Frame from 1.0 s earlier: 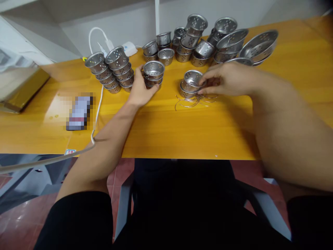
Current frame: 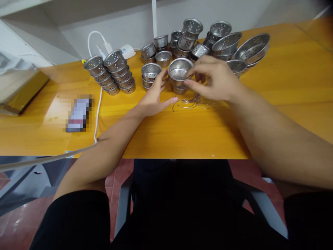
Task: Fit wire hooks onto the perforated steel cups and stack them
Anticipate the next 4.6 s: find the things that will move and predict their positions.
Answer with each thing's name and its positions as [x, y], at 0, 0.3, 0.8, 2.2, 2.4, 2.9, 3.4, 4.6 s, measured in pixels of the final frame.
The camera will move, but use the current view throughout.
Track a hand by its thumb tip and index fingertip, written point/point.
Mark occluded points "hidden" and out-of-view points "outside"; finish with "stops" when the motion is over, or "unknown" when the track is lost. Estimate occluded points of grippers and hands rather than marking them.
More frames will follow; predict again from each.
perforated steel cup: [180, 72] [170, 81] [169, 82] [168, 84] [168, 83] [145, 59] [149, 61] [151, 66]
left hand: [176, 99]/[169, 68] [175, 97]/[169, 65] [174, 97]/[170, 69] [171, 84]/[169, 85] [171, 83]/[169, 83] [146, 72]/[138, 54] [150, 73]/[136, 46] [160, 70]/[161, 67]
right hand: [179, 86]/[182, 84] [171, 98]/[165, 86] [166, 98]/[164, 94] [178, 93]/[171, 93] [176, 92]/[170, 93] [185, 98]/[184, 97] [187, 101]/[190, 100] [183, 91]/[179, 91]

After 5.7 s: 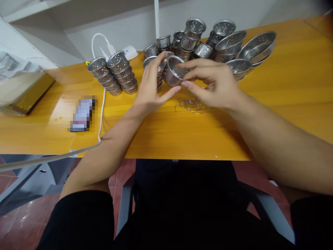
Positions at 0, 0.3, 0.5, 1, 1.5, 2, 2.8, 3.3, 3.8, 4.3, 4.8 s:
stack of perforated steel cups: [154, 78] [154, 78] [154, 78] [154, 78] [154, 78] [154, 78] [154, 78] [156, 87] [158, 86] [145, 80] [145, 80]
perforated steel cup: [150, 65] [150, 65] [150, 65] [150, 65] [150, 65] [150, 65] [150, 65] [156, 73] [156, 73] [145, 68] [145, 68]
perforated steel cup: [174, 71] [174, 77] [173, 77] [176, 81] [175, 80] [150, 55] [153, 59] [157, 61] [157, 61] [143, 56] [143, 56]
left hand: [177, 90]/[169, 53] [173, 92]/[175, 61] [171, 91]/[175, 62] [169, 90]/[178, 68] [167, 91]/[177, 67] [152, 74]/[136, 37] [161, 78]/[145, 44] [152, 73]/[152, 50] [154, 74]/[149, 48] [174, 91]/[177, 71] [167, 92]/[161, 75]
right hand: [179, 86]/[170, 81] [179, 95]/[173, 86] [176, 92]/[178, 91] [181, 90]/[186, 89] [179, 94]/[188, 93] [181, 100]/[187, 97] [166, 103]/[162, 64] [165, 100]/[161, 59] [164, 103]/[163, 60] [171, 93]/[169, 73] [177, 87]/[180, 69]

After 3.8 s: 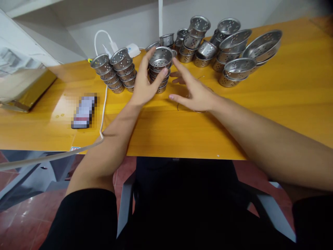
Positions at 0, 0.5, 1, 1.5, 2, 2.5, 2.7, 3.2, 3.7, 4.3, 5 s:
stack of perforated steel cups: [161, 84] [147, 77] stops
perforated steel cup: [159, 71] [146, 65] stops
perforated steel cup: [160, 59] [145, 52] stops
perforated steel cup: [240, 68] [240, 68] [240, 68] [237, 68] [254, 41] [173, 75] [173, 78] [172, 82] [172, 86] [169, 89] [167, 85]
left hand: [156, 73]/[152, 46] [176, 90]/[180, 70] [169, 91]/[164, 74] [170, 97]/[173, 86] [171, 96]/[174, 85] [179, 90]/[174, 63] [178, 91]/[174, 64] [172, 94]/[174, 71] [180, 101]/[177, 76] [176, 102]/[173, 78] [171, 96]/[165, 75]
right hand: [167, 101]/[166, 58] [173, 92]/[172, 71] [180, 85]/[183, 68] [227, 73]/[234, 67] [238, 61]/[240, 60] [172, 91]/[177, 89] [170, 96]/[172, 90] [170, 89]/[175, 78] [174, 99]/[177, 95] [179, 103]/[185, 100] [195, 89]/[185, 94]

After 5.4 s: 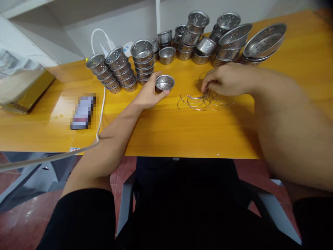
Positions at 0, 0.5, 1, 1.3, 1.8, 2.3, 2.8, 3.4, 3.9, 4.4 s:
perforated steel cup: [231, 73] [229, 72] [177, 75] [173, 79] [173, 79] [168, 77] stops
left hand: [169, 94]/[162, 73] [167, 95]/[162, 70] [177, 96]/[173, 62] [177, 97]/[176, 66] [178, 97]/[177, 66] [173, 90]/[166, 59] [171, 87]/[165, 65] [169, 90]/[165, 69] [167, 91]/[164, 70] [169, 95]/[158, 64]
right hand: [209, 83]/[202, 91] [221, 83]/[234, 81] [182, 91]/[173, 93] [178, 99]/[166, 89] [178, 89]/[168, 86] [183, 76]/[185, 77] [184, 88]/[181, 79] [176, 93]/[168, 86] [174, 91]/[166, 87] [178, 80]/[173, 71]

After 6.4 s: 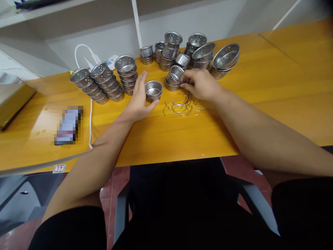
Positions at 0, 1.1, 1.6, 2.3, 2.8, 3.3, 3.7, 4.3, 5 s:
perforated steel cup: [176, 74] [175, 67] [154, 87] [152, 85] [148, 82] [152, 85] [153, 86] [152, 83] [155, 82]
perforated steel cup: [172, 84] [171, 81] [171, 81] [171, 81] [171, 81] [171, 81] [171, 81] [172, 82] [165, 74]
left hand: [159, 102]/[148, 73] [157, 102]/[147, 70] [158, 105]/[154, 71] [158, 102]/[151, 68] [152, 94]/[138, 66] [154, 97]/[147, 74] [156, 97]/[149, 76] [157, 98]/[143, 73] [161, 103]/[151, 65]
right hand: [175, 86]/[177, 84] [173, 78]/[171, 78] [160, 101]/[158, 95] [163, 90]/[163, 89] [168, 103]/[166, 96] [163, 97]/[154, 86] [163, 95]/[154, 89] [169, 91]/[165, 80] [165, 91]/[157, 84]

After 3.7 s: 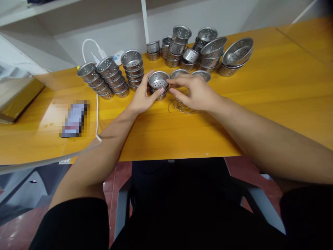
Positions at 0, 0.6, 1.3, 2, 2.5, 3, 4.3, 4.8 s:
perforated steel cup: [180, 76] [179, 78] [172, 68] [165, 82] [165, 81] [152, 71] [157, 77] [158, 77]
left hand: [161, 94]/[155, 71] [162, 94]/[149, 69] [167, 100]/[158, 60] [165, 98]/[164, 68] [166, 97]/[166, 69] [155, 90]/[138, 57] [156, 92]/[151, 62] [154, 88]/[152, 61]
right hand: [168, 91]/[160, 85] [174, 88]/[172, 76] [171, 86]/[163, 80] [169, 98]/[166, 93] [170, 93]/[164, 88] [176, 100]/[180, 97] [165, 97]/[157, 75] [163, 96]/[154, 80]

